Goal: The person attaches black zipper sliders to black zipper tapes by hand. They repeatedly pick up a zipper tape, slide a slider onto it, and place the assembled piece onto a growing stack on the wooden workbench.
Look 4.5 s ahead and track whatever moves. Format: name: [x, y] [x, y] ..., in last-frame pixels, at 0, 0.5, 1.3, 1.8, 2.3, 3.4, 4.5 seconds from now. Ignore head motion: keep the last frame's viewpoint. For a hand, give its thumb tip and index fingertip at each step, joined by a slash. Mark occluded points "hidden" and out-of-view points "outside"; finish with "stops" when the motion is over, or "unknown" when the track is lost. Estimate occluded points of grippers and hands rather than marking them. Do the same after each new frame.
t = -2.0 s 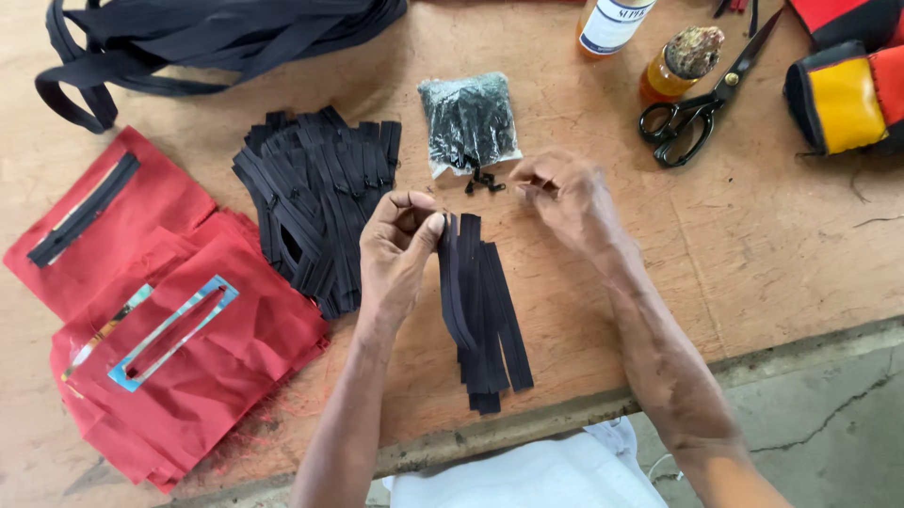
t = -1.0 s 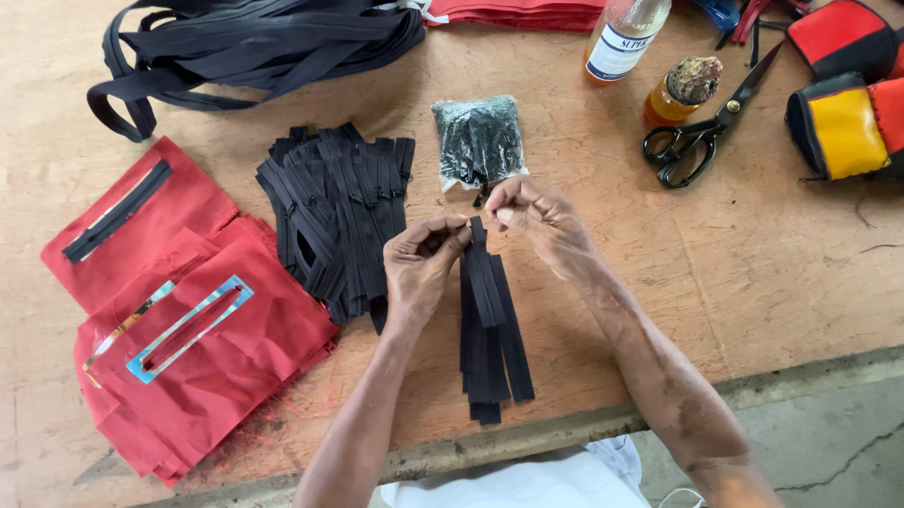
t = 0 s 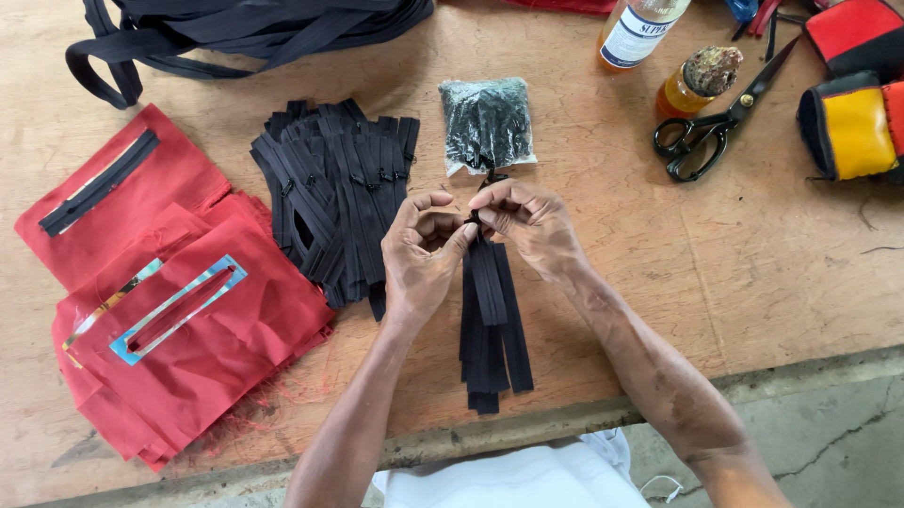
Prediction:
black zipper tape: [486, 277] [482, 266] [470, 267] [481, 263] [488, 263] [512, 251] [502, 252]
black zipper slider: [473, 217] [463, 209] [477, 216] [484, 210] [488, 210] [503, 199] [496, 210]
left hand: [470, 227]/[449, 199] [461, 222]/[454, 199] [468, 219]/[470, 200] [478, 218]/[479, 197] [482, 219]/[483, 200] [495, 204]/[492, 181] [445, 182]/[484, 198]
right hand: [483, 214]/[479, 207] [491, 207]/[486, 178] [491, 221]/[483, 220] [496, 215]/[489, 214] [498, 214]/[495, 213] [511, 204]/[511, 197] [503, 202]/[511, 206]

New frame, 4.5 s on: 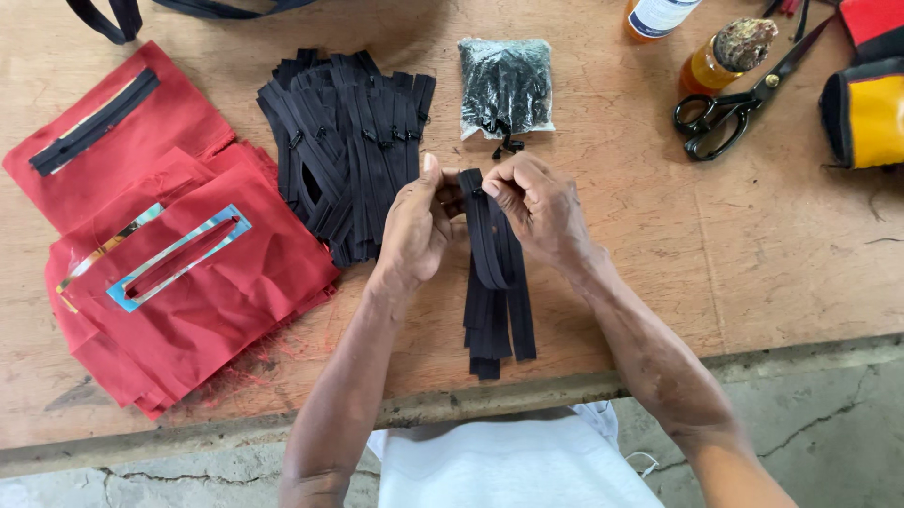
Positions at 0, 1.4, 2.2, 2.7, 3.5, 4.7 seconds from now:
black zipper tape: [483, 237] [517, 241] [520, 246] [522, 240] [510, 246] [506, 253]
black zipper slider: [479, 192] [518, 184] [523, 191] [521, 189] [518, 196] [505, 208]
left hand: [426, 159]/[467, 179] [520, 203]/[519, 165] [516, 196]/[518, 175] [513, 192]/[517, 174] [509, 200]/[516, 182] [503, 209]/[507, 196]
right hand: [486, 184]/[495, 188] [528, 182]/[534, 176] [530, 195]/[526, 193] [532, 191]/[526, 187] [528, 201]/[523, 198] [513, 209]/[511, 205]

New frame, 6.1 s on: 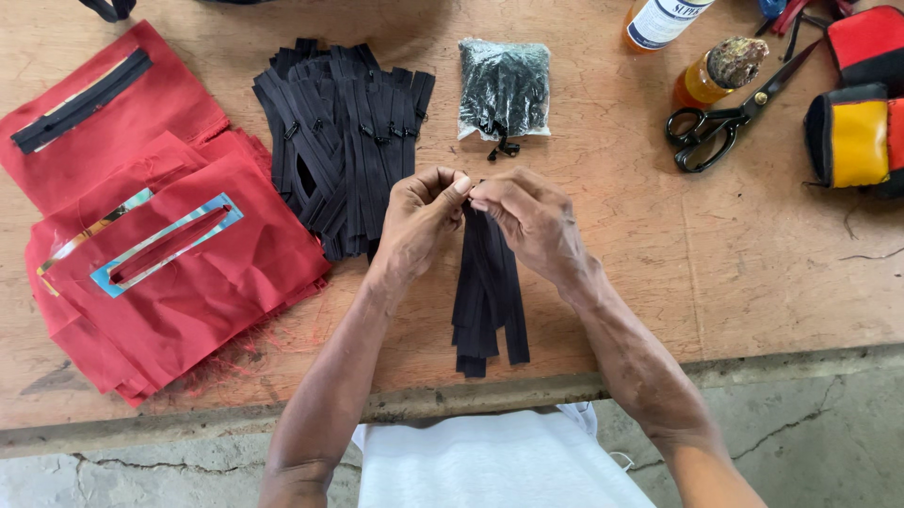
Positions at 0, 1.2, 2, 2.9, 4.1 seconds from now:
black zipper tape: [487, 251] [475, 239] [424, 170] [411, 182] [411, 182]
black zipper tape: [514, 296] [514, 296] [537, 292] [509, 265] [554, 239]
black zipper slider: hidden [469, 204] hidden hidden [438, 130]
left hand: [465, 181]/[468, 188] [467, 175]/[471, 176] [412, 147]/[407, 114] [508, 196]/[505, 194] [506, 180]/[502, 162]
right hand: [469, 204]/[469, 196] [473, 202]/[478, 202] [523, 249]/[526, 220] [512, 208]/[519, 176] [533, 159]/[532, 145]

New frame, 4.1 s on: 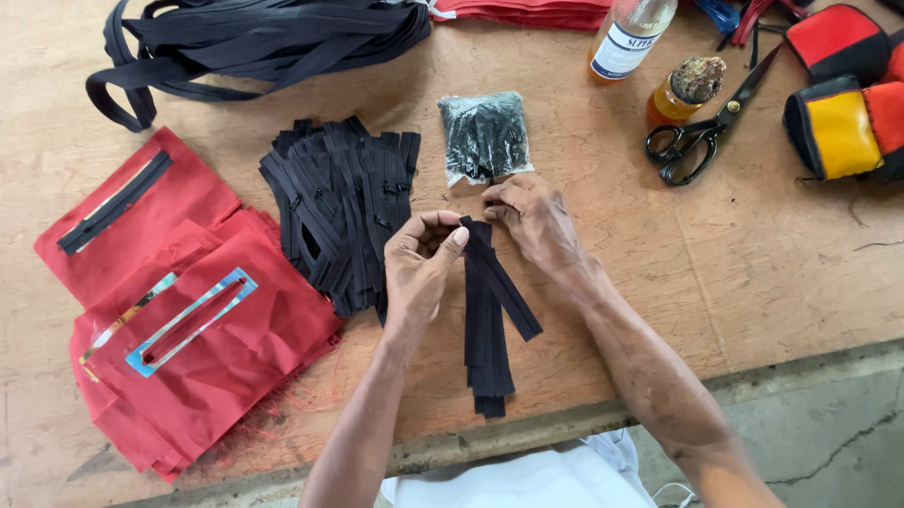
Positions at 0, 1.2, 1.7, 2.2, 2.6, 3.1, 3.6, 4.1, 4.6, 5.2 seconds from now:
black zipper tape: [503, 281] [482, 277] [483, 277] [482, 278] [481, 278] [479, 276] stops
left hand: [464, 232]/[458, 216] [470, 222]/[451, 198] [470, 220]/[452, 200] [471, 221]/[455, 203] [471, 222]/[454, 202] [470, 220]/[452, 201] [463, 217]/[451, 197] [466, 218]/[457, 200] [471, 226]/[473, 210] [470, 224]/[472, 205]
right hand: [488, 209]/[484, 197] [484, 214]/[480, 205] [484, 215]/[480, 205] [486, 215]/[482, 207] [486, 216]/[480, 209] [480, 215]/[474, 206] [488, 211]/[483, 208] [486, 215]/[481, 214] stops

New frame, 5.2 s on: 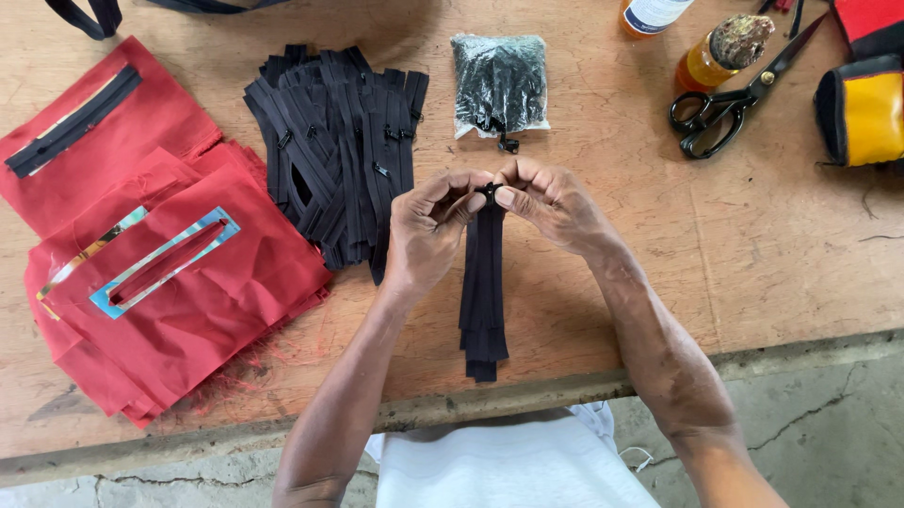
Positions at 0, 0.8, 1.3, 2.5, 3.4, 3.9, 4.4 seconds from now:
black zipper tape: [486, 257] [491, 257] [499, 255] [482, 242] [449, 199] [396, 169] [372, 173]
black zipper slider: [490, 190] [491, 195] [485, 199] [477, 190] hidden hidden [374, 143]
left hand: [482, 201]/[486, 179] [483, 199]/[484, 181] [474, 184]/[479, 193] [426, 159]/[469, 182] [450, 178]/[434, 135] [420, 145]/[418, 127] [497, 210]/[485, 191]
right hand: [499, 195]/[496, 196] [496, 196]/[494, 195] [492, 206]/[492, 206] [479, 186]/[484, 189] [509, 159]/[505, 150] [497, 202]/[495, 194] [497, 190]/[492, 174]

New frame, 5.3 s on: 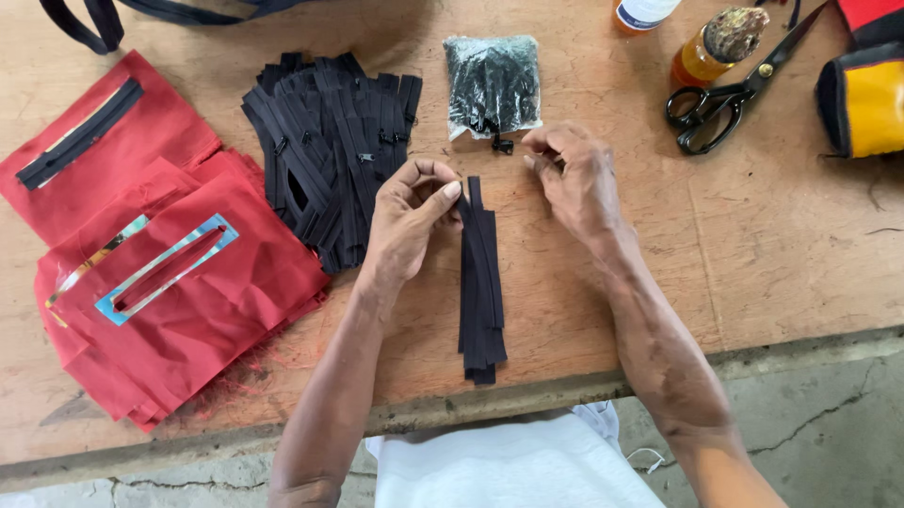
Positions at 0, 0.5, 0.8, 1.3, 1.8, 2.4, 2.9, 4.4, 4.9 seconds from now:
black zipper slider: hidden hidden [509, 151] [474, 185] [472, 184] [462, 182] [467, 187] stops
left hand: [453, 185]/[455, 179] [468, 194]/[463, 178] [473, 199]/[472, 178] [472, 199]/[458, 158] [470, 196]/[457, 159] [455, 191]/[455, 169] [461, 192]/[462, 175] [465, 198]/[468, 182] [467, 195]/[462, 169]
right hand: [530, 154]/[525, 146] [503, 151]/[507, 155] [519, 148]/[526, 150] [485, 190]/[482, 173] [481, 181]/[483, 156] [496, 169]/[492, 155] [485, 197]/[481, 197] stops

